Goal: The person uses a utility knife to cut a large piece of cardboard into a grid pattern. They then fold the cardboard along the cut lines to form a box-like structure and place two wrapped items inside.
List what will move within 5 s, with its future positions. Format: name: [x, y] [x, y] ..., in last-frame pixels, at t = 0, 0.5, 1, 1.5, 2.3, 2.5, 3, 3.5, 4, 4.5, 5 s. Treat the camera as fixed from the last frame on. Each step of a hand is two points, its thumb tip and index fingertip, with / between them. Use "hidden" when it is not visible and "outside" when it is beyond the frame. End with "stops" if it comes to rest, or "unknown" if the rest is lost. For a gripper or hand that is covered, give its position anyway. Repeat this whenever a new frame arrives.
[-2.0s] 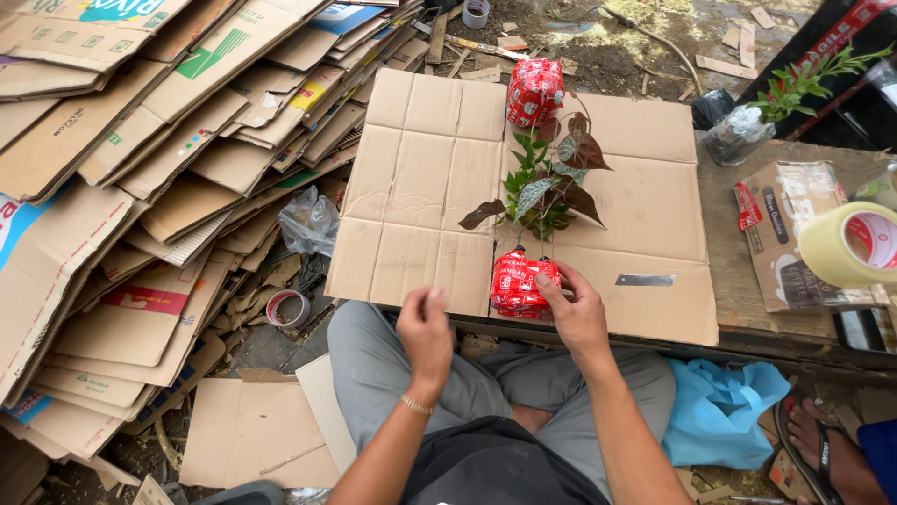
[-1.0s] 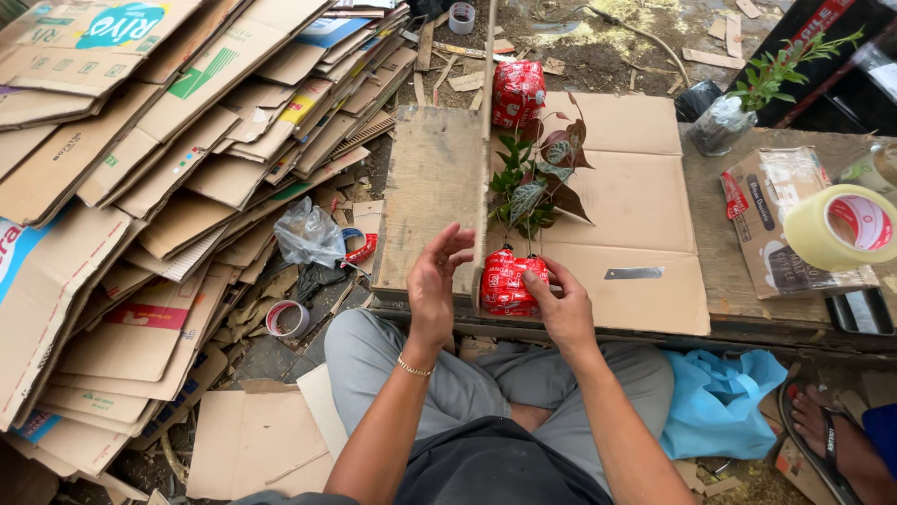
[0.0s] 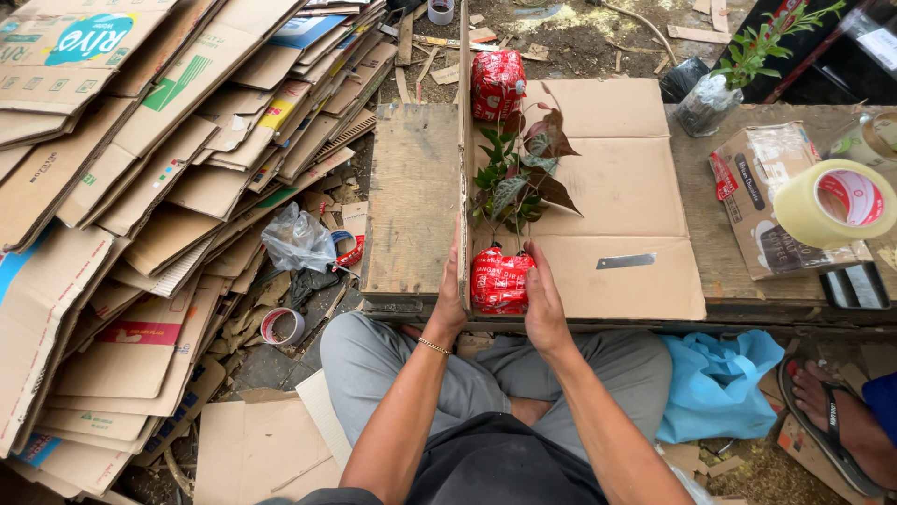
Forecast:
creased FILMA cardboard sheet: [568, 203] [566, 205] [562, 206] [556, 223] [544, 205] [547, 200] [548, 214] [553, 212] [555, 205] [569, 212] [565, 211]
left hand: [451, 250]/[461, 220] [448, 254]/[468, 232] [467, 200]/[483, 192] [455, 135]/[474, 129] [437, 80]/[456, 67] [429, 70]/[454, 59] [441, 72]/[455, 64] [444, 153]/[443, 134] [464, 233]/[456, 208] [449, 238]/[465, 213] [445, 238]/[470, 227]
right hand: [538, 269]/[530, 246] [530, 277]/[529, 253] [641, 202]/[627, 196] [500, 51]/[514, 44] [497, 52]/[506, 56] [493, 53]/[505, 56] [486, 58]/[501, 59] [618, 116]/[612, 116] [532, 276]/[530, 252] [525, 275]/[525, 253] [552, 256]/[558, 228]

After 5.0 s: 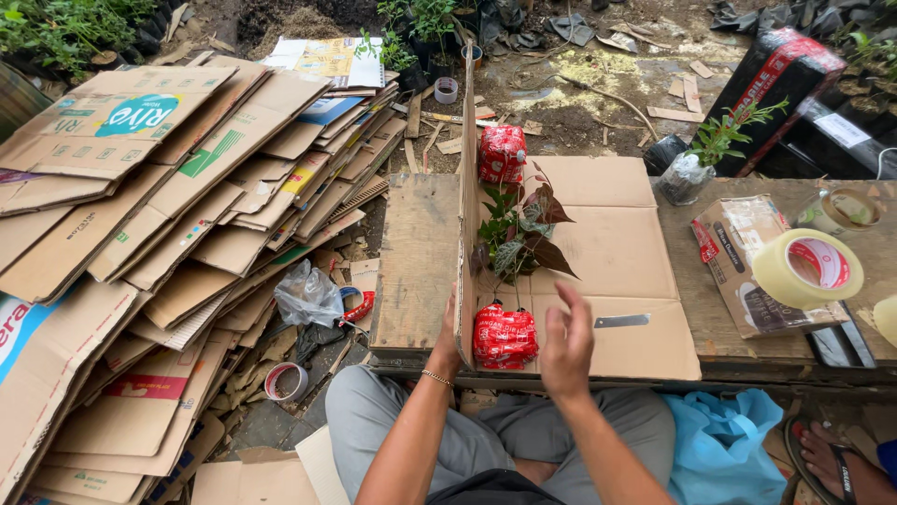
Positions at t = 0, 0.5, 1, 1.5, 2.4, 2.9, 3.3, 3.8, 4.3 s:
creased FILMA cardboard sheet: [568, 264] [570, 259] [568, 254] [571, 253] [565, 244] [566, 241] [570, 237] [552, 258] [545, 268]
plant with red-taped root ball: [503, 337] [503, 337] [503, 337] [503, 337] [530, 311] [531, 310] [534, 307] [539, 300] [539, 298]
left hand: [452, 287]/[477, 278] [462, 288]/[476, 271] [456, 289]/[471, 255] [448, 290]/[476, 286] [446, 310]/[451, 295] [448, 312]/[451, 296] [453, 311]/[452, 294] [454, 304]/[452, 285] [461, 300]/[455, 280]
right hand: [554, 306]/[559, 280] [434, 272]/[478, 205] [485, 277]/[483, 226] [554, 291]/[563, 275] [525, 301]/[542, 286] [526, 300]/[544, 287] stops

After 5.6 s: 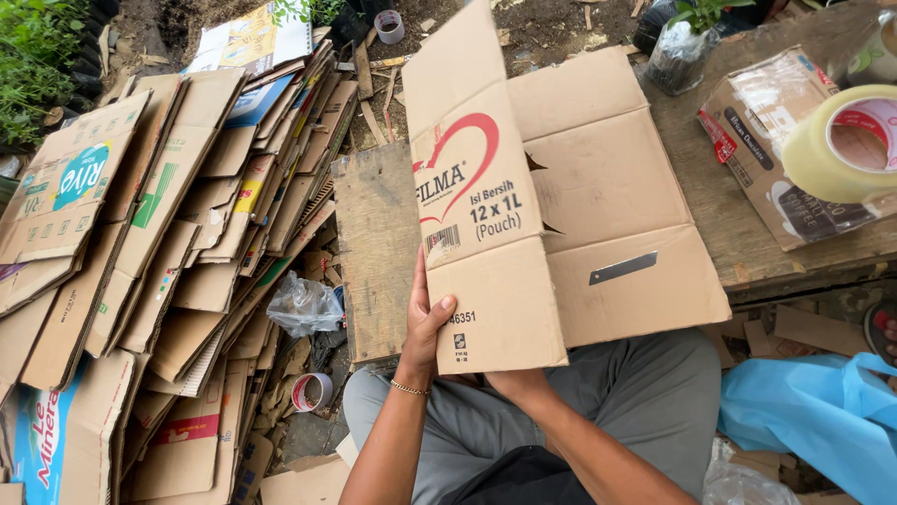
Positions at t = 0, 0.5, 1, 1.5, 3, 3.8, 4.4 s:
creased FILMA cardboard sheet: [526, 210] [521, 215] [524, 222] [519, 224] [525, 210] [506, 218] [509, 220]
left hand: [453, 295]/[427, 244] [461, 301]/[427, 252] [457, 293]/[449, 264] [451, 295]/[452, 268] [408, 329]/[424, 290] [499, 392]/[433, 339] [467, 385]/[436, 335]
right hand: [472, 338]/[474, 316] [553, 321]/[527, 304] [522, 344]/[510, 322] [519, 332]/[502, 326] [502, 353]/[498, 333] [510, 358]/[512, 323] [532, 347]/[529, 322]

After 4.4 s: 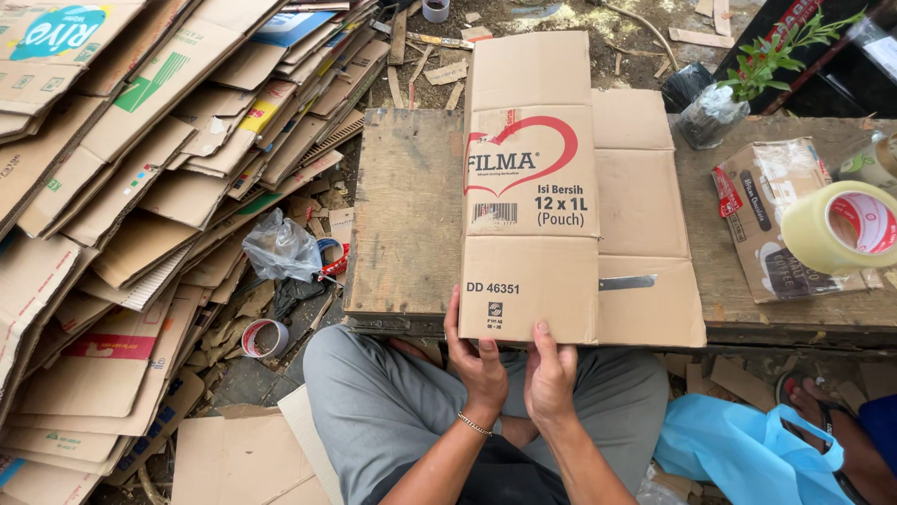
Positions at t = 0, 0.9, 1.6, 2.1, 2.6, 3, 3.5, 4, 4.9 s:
creased FILMA cardboard sheet: [561, 203] [568, 205] [558, 200] [541, 186] [532, 164] [540, 167] [535, 168] [530, 162] [558, 185]
left hand: [490, 340]/[455, 292] [501, 277]/[437, 250] [539, 293]/[435, 246] [533, 285]/[430, 238] [471, 274]/[445, 241] [482, 283]/[466, 261] unknown
right hand: [543, 326]/[540, 305] [533, 325]/[526, 313] [562, 335]/[553, 305] [568, 64]/[566, 34] [451, 35]/[462, 27] [453, 43]/[463, 34] [454, 46]/[458, 41] [441, 36]/[443, 31] [464, 192]/[479, 140]

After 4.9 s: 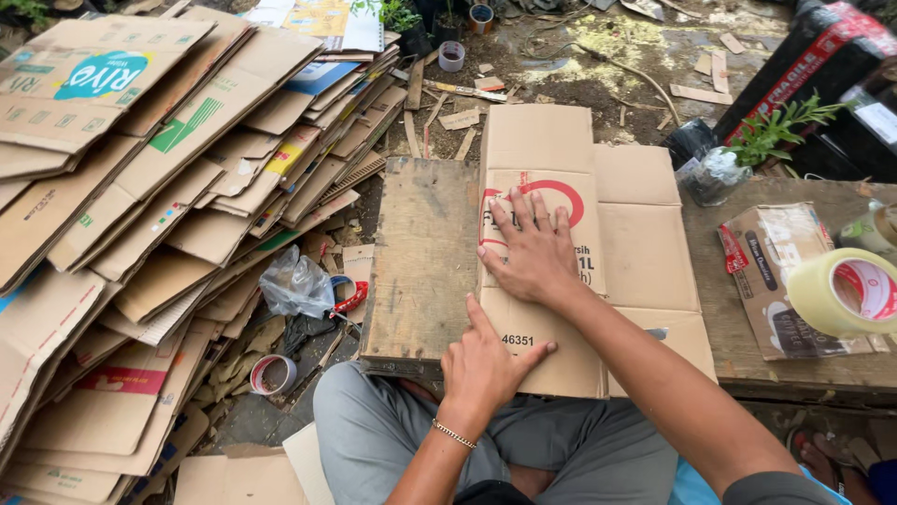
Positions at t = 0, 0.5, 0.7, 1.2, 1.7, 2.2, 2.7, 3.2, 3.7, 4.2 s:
creased FILMA cardboard sheet: [575, 252] [574, 248] [573, 251] [587, 257] [600, 255] [602, 263] [612, 262] [613, 254] [609, 250] [613, 260]
left hand: [553, 347]/[460, 296] [548, 343]/[466, 301] [547, 341]/[468, 303] [538, 334]/[476, 305] [528, 326]/[476, 305] [534, 322]/[472, 291] [558, 331]/[567, 275] [576, 346]/[573, 271] [564, 322]/[573, 269] [547, 314]/[571, 273]
right hand: [481, 254]/[496, 203] [534, 289]/[564, 245] [533, 312]/[573, 268] [539, 314]/[575, 270] [539, 341]/[549, 306] [503, 388]/[541, 343] [535, 392]/[544, 357] [595, 278]/[571, 276] [644, 310]/[615, 293] [491, 369]/[550, 344]

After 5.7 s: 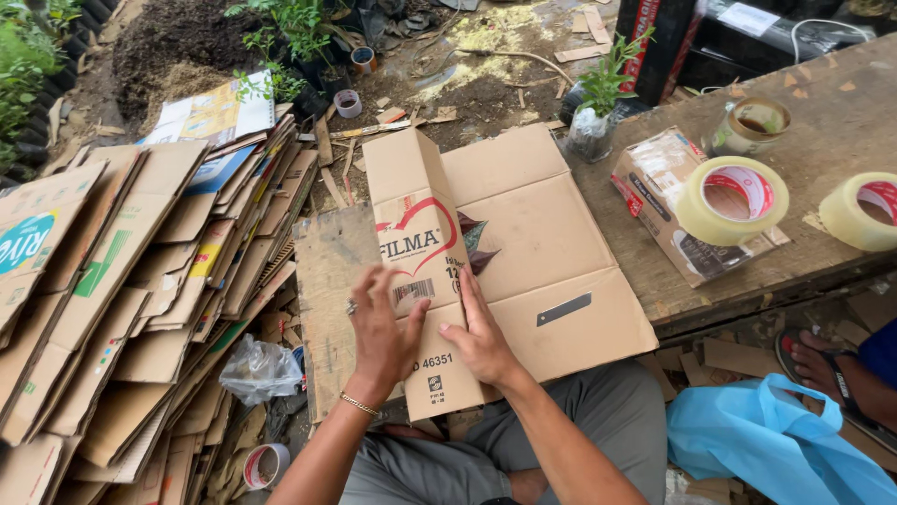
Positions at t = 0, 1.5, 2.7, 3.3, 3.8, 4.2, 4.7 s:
creased FILMA cardboard sheet: [476, 267] [465, 259] [464, 263] [459, 262] [460, 261] [452, 251] [458, 256]
left hand: [426, 306]/[395, 275] [463, 401]/[476, 355] [462, 395]/[474, 352] [461, 393]/[469, 350] stops
right hand: [446, 324]/[466, 269] [489, 225]/[468, 238] [484, 196]/[471, 208] [473, 180]/[448, 204] [458, 162]/[448, 187] [481, 165]/[471, 175] [473, 197]/[466, 216]

